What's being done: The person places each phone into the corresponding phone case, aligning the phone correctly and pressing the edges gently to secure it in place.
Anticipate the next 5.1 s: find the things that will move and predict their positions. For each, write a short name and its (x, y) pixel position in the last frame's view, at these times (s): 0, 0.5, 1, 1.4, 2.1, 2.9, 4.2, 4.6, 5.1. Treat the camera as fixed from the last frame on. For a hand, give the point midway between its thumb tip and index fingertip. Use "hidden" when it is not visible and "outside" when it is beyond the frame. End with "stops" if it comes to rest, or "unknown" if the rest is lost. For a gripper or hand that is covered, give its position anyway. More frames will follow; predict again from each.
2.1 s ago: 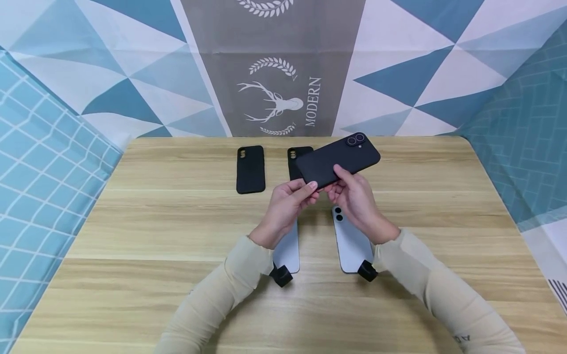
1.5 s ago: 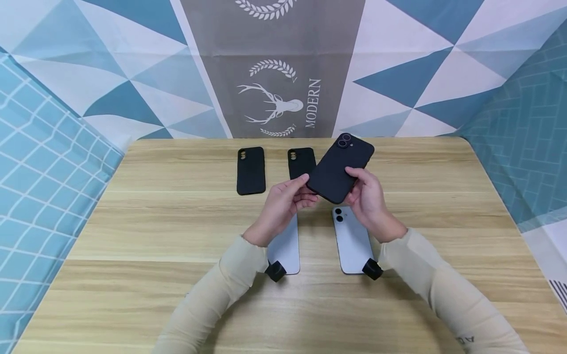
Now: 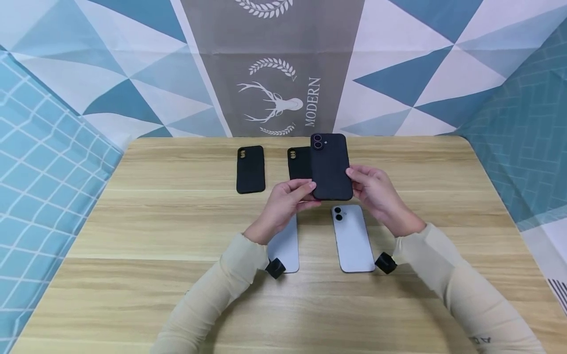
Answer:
pink phone in black case: (331, 167) (351, 162) (370, 159) (378, 156) (384, 156) hidden (383, 160) stops
left hand: (310, 183) (267, 172) (239, 167) (236, 170) (238, 174) (237, 177) (232, 175) stops
right hand: (342, 169) (362, 164) (380, 161) (387, 158) (393, 155) unknown

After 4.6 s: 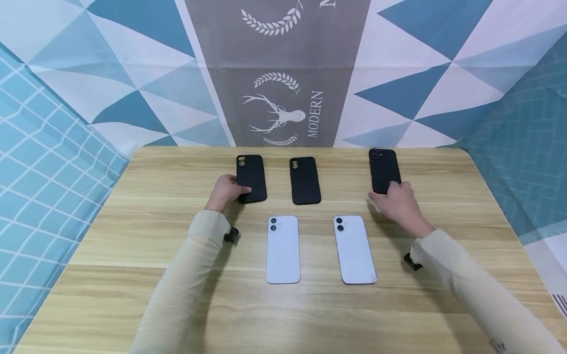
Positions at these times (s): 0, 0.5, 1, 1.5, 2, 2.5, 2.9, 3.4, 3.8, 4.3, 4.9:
black phone case: (252, 178) (251, 178) (252, 178) (252, 178) (252, 178) (252, 179) (254, 180) (255, 180) (260, 179) (269, 184) (283, 191)
white phone: (354, 249) (354, 249) (354, 249) (356, 249) (356, 249) (359, 249) (358, 248) (360, 241) (361, 234) (361, 226) (358, 220)
left hand: (235, 183) (235, 183) (235, 183) (236, 183) (236, 183) (235, 182) (236, 183) (237, 184) (241, 185) (249, 190) (263, 197)
right hand: (378, 191) (351, 227) (347, 238) (348, 235) (347, 233) (352, 227) (356, 223) (359, 218) (362, 211) (363, 204) (361, 199)

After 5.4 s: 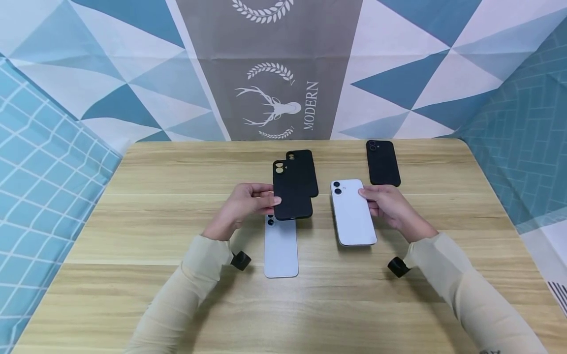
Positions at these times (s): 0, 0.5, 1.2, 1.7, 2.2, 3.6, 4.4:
black phone case: (292, 190) (305, 195) (318, 200) (326, 203) (330, 204) (336, 208) (339, 209)
left hand: (272, 196) (284, 201) (297, 206) (306, 209) (310, 210) (316, 213) (319, 216)

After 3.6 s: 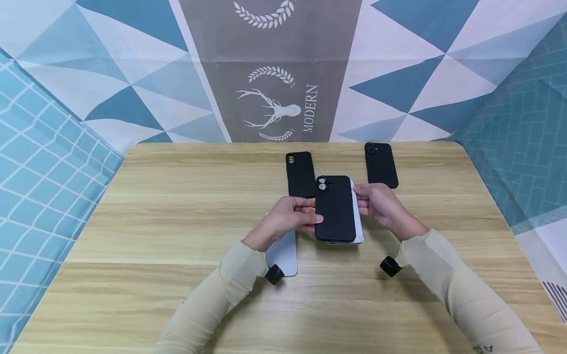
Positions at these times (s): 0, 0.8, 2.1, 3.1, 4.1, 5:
black phone case: (335, 207) (338, 209) (337, 209) (342, 215) (347, 234) (339, 212)
white phone: (357, 212) (358, 219) (337, 211) (342, 215) (347, 234) (339, 212)
left hand: (315, 213) (318, 216) (316, 213) (317, 207) (318, 212) (305, 199)
right hand: (348, 189) (350, 190) (346, 185) (338, 196) (331, 211) (340, 203)

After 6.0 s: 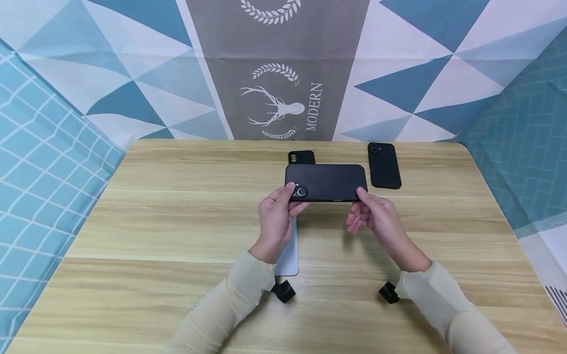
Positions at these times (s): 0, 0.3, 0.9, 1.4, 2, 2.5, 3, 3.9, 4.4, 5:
black phone case: (326, 183) (325, 182) (324, 185) (322, 188) (323, 189) (326, 189) (321, 193) (320, 195) (316, 195) (328, 215)
white phone: (326, 183) (325, 182) (324, 185) (322, 188) (323, 189) (326, 189) (321, 193) (320, 195) (316, 195) (328, 215)
left hand: (291, 184) (291, 185) (289, 188) (288, 190) (289, 192) (296, 193) (313, 202) (314, 206) (307, 204) (310, 217)
right hand: (352, 202) (353, 200) (354, 202) (353, 203) (346, 205) (342, 205) (338, 208) (345, 195) (343, 197) (339, 199)

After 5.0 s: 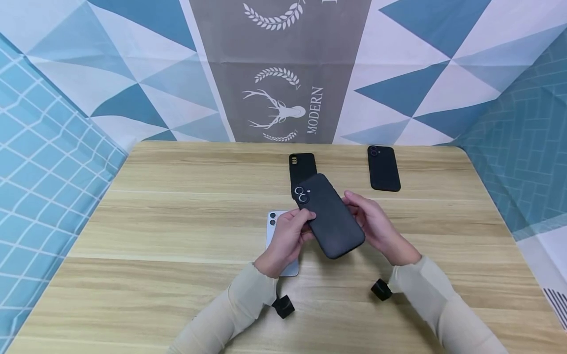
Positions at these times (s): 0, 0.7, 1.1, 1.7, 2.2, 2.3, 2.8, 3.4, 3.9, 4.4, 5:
black phone case: (329, 215) (336, 230) (332, 221) (338, 202) (335, 199) (334, 199) (332, 193) (325, 192) (317, 191) (310, 189) (309, 190)
white phone: (329, 215) (336, 230) (332, 221) (338, 202) (335, 199) (334, 199) (332, 193) (325, 192) (317, 191) (310, 189) (309, 190)
left hand: (311, 218) (319, 229) (323, 222) (316, 218) (312, 214) (310, 213) (311, 210) (336, 204) (328, 203) (331, 200) (327, 204)
right hand: (339, 200) (337, 204) (349, 201) (362, 194) (362, 195) (362, 199) (360, 199) (350, 199) (350, 199) (342, 198) (338, 199)

